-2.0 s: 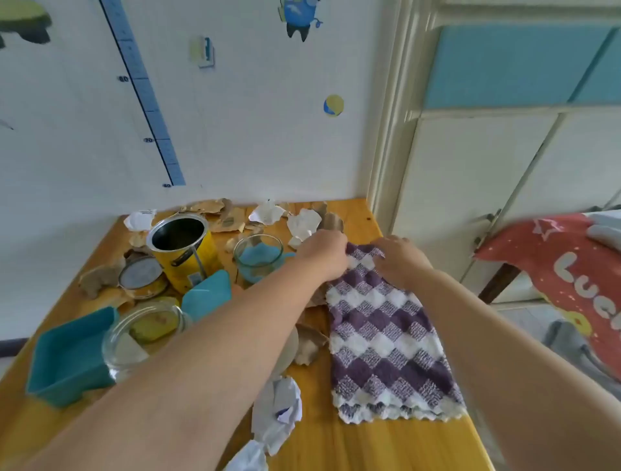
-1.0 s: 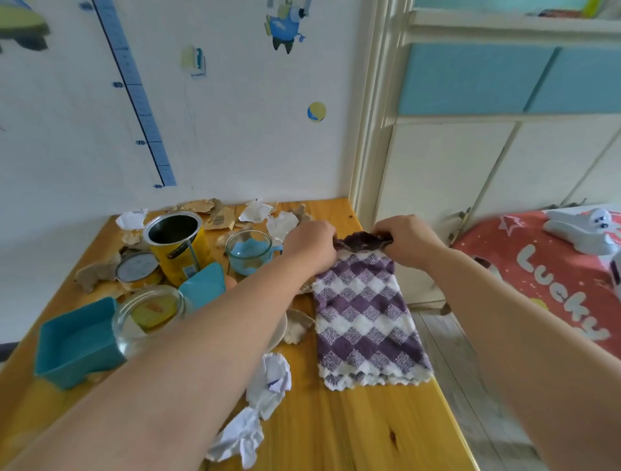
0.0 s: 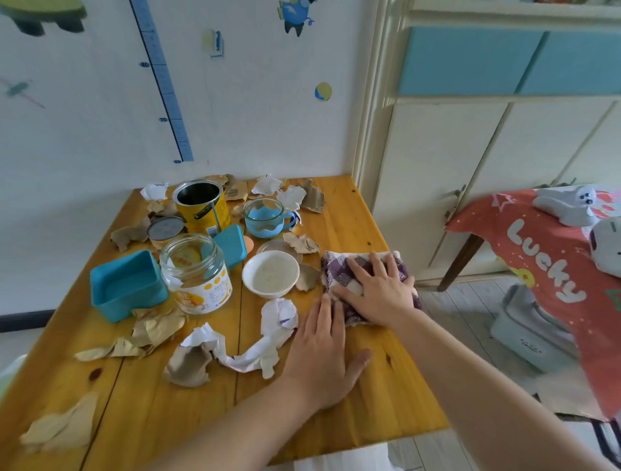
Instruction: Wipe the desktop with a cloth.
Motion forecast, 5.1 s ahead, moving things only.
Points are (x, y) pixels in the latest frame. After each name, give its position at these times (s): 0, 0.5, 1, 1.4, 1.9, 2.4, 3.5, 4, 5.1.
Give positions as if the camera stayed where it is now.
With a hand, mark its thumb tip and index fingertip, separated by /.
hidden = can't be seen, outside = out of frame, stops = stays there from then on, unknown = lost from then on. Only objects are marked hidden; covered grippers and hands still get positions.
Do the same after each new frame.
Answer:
purple and white checkered cloth: (367, 286) (337, 291) (385, 315) (343, 352) (356, 360) (315, 340) (360, 262) (318, 257) (342, 236)
left hand: (373, 344)/(338, 293) (343, 342)/(313, 313) (322, 349)/(302, 301) (309, 348)/(301, 327) (206, 352)/(179, 318) (203, 350)/(176, 321) (166, 334)/(140, 308) (170, 330)/(146, 308) (102, 279)/(70, 272)
right hand: (334, 285)/(346, 259) (311, 287)/(312, 273) (369, 304)/(374, 295) (328, 338)/(327, 331) (339, 348)/(350, 323) (311, 325)/(310, 312) (364, 258)/(366, 247) (307, 249)/(297, 239) (327, 231)/(333, 217)

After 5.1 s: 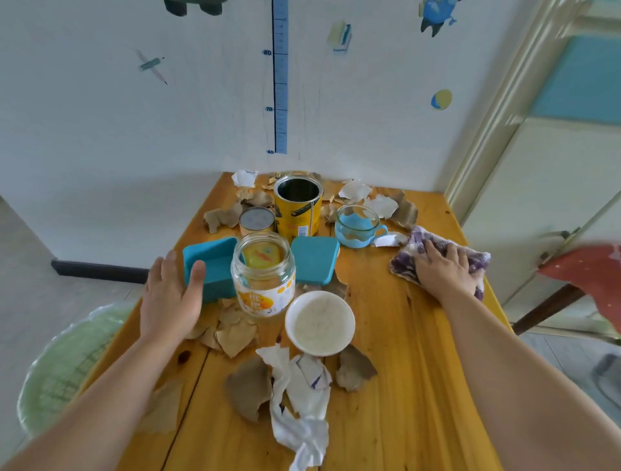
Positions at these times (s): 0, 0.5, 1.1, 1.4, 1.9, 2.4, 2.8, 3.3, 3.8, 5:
purple and white checkered cloth: (437, 262) (394, 274) (432, 233) (411, 221) (389, 245) (392, 200) (356, 193) (377, 194) (299, 183) (256, 189)
blue box: (212, 268) (214, 267) (221, 258) stops
glass cup with blue holder: (356, 226) (342, 226) (334, 221) stops
white paper scrap with dark stripe: (390, 240) (351, 261) (369, 275) stops
left hand: (204, 262)/(173, 247) (213, 257)/(191, 240) (191, 200)/(210, 207) (213, 198)/(218, 202) (222, 207)/(225, 207) (213, 179)/(220, 185) (227, 189)/(220, 182) (217, 182)/(219, 187) (217, 177)/(217, 184) (215, 181)/(211, 171)
right hand: (422, 254)/(427, 239) (379, 268)/(373, 255) (419, 228)/(423, 215) (403, 213)/(390, 204) (393, 240)/(373, 231) (399, 193)/(389, 181) (359, 203)/(348, 196) (381, 186)/(358, 174) (304, 195)/(295, 189) (263, 184)/(241, 186)

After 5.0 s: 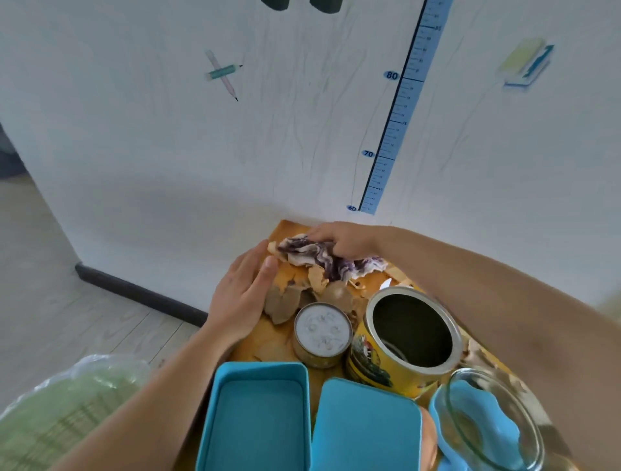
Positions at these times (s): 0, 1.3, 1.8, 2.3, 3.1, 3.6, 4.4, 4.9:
purple and white checkered cloth: (322, 256) (403, 293) (389, 268) (449, 284) (606, 369) (573, 377) outside outside
left hand: (273, 258)/(268, 231) (280, 261)/(287, 250) (287, 256)/(282, 249) (306, 286)/(293, 269) (312, 295)/(299, 276) (304, 281)/(298, 276) (256, 313)/(269, 308) (231, 344)/(256, 336)
right hand: (333, 252)/(302, 248) (396, 311)/(378, 290) (376, 238)/(347, 228) (431, 258)/(406, 253) (589, 346)/(553, 326) (512, 364)/(490, 362) outside/(597, 416) outside/(571, 434)

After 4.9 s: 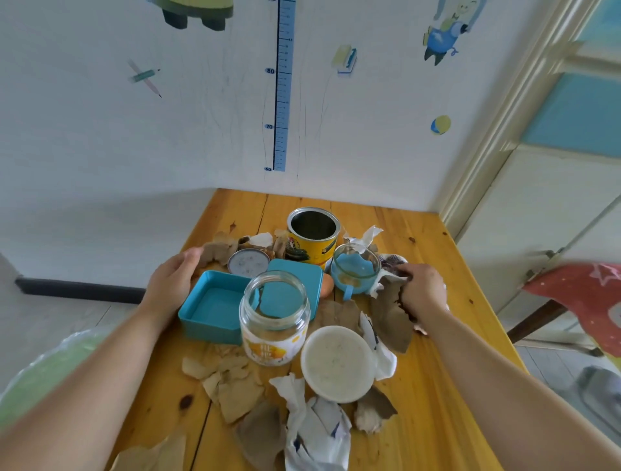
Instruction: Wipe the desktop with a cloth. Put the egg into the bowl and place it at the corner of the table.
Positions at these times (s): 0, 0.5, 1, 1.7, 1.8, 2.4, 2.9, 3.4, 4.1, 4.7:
purple and white checkered cloth: (400, 274) (414, 329) (421, 351) (432, 352) stops
brown egg: (326, 285) (326, 285) (326, 285) (326, 285) (326, 285) (329, 285) (370, 293) (367, 342) (393, 327) (443, 244)
small white bowl: (338, 363) (338, 363) (338, 363) (338, 363) (338, 363) (353, 356) (364, 346) (365, 343) (390, 321) (441, 245)
left hand: (198, 246)/(213, 247) (180, 260)/(196, 260) (187, 284)/(196, 276) (333, 419)/(315, 376) (357, 429)/(319, 352) (390, 385)/(335, 304) (406, 390)/(343, 291) (402, 376)/(352, 285) (431, 337)/(375, 251) (435, 363)/(416, 325)
right hand: (415, 285)/(398, 263) (415, 316)/(412, 305) (419, 320)/(409, 306) (326, 280)/(326, 263) (323, 282)/(325, 265) (320, 295)/(327, 274) (358, 307)/(364, 274) (348, 351)/(346, 315) (374, 364)/(369, 286) (420, 257)/(444, 222)

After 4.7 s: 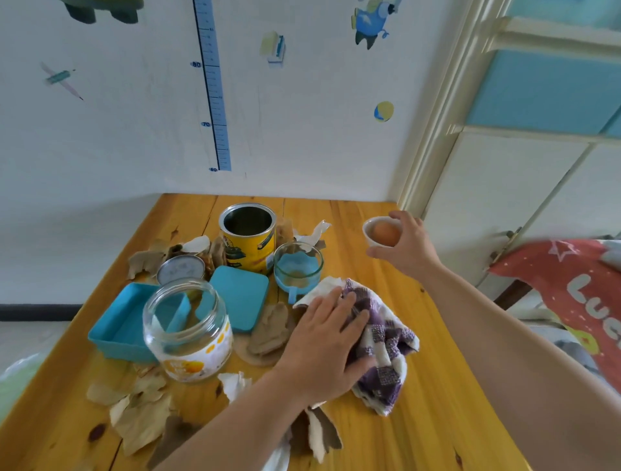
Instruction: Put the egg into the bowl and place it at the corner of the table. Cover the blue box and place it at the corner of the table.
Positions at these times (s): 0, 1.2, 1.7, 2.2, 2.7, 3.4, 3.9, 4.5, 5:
brown egg: (385, 233) (367, 196) stops
small white bowl: (383, 234) (364, 198) stops
blue box: (131, 322) (131, 322) (131, 322) (131, 322) (131, 322) (142, 319) (144, 316) (86, 254) (153, 274)
blue box lid: (236, 297) (236, 297) (236, 297) (236, 297) (236, 297) (231, 295) (236, 300) (240, 268) (168, 223)
left hand: (374, 357)/(360, 319) (370, 339)/(359, 302) (369, 339)/(359, 304) (362, 331)/(354, 310) (210, 258)/(220, 253) (162, 355)/(145, 277) (144, 356)/(155, 278) (71, 286)/(79, 220) (136, 295)/(153, 211)
right hand: (366, 249)/(390, 211) (359, 210)/(378, 177) (360, 203)/(379, 172) (318, 246)/(322, 216) (253, 284)/(250, 251) (226, 332)/(230, 275) (224, 328)/(232, 279) (242, 289)/(252, 259) (196, 262)/(181, 216)

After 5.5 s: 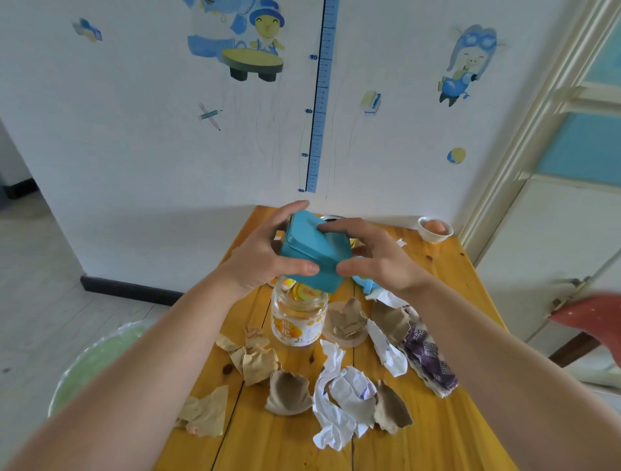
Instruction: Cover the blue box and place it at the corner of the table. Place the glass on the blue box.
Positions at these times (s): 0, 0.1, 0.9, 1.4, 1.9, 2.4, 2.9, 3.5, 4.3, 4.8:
blue box: (312, 260) (315, 261) (371, 244) (404, 268) (453, 252) (411, 249) (396, 231) stops
blue box lid: (318, 238) (322, 238) (372, 236) (405, 260) (456, 244) (414, 240) (398, 222) (397, 218) stops
glass cup with blue holder: (366, 283) (366, 283) (366, 283) (366, 283) (366, 283) (366, 283) (366, 283) (366, 283) (366, 283) (368, 261)
left hand: (319, 271)/(314, 202) (322, 270)/(321, 208) (347, 194)/(351, 199) (373, 228)/(377, 238) (438, 312)/(431, 296) (433, 329)/(421, 317) (428, 330)/(419, 316) (426, 328)/(416, 313) (387, 242)/(383, 237) (278, 269)/(259, 250)
right hand: (335, 267)/(316, 228) (339, 266)/(316, 227) (402, 209)/(385, 216) (391, 274)/(418, 228) (437, 259)/(461, 238) (404, 257)/(419, 235) (405, 234)/(402, 225) (402, 231)/(406, 216) (390, 258)/(390, 263) (353, 271)/(371, 269)

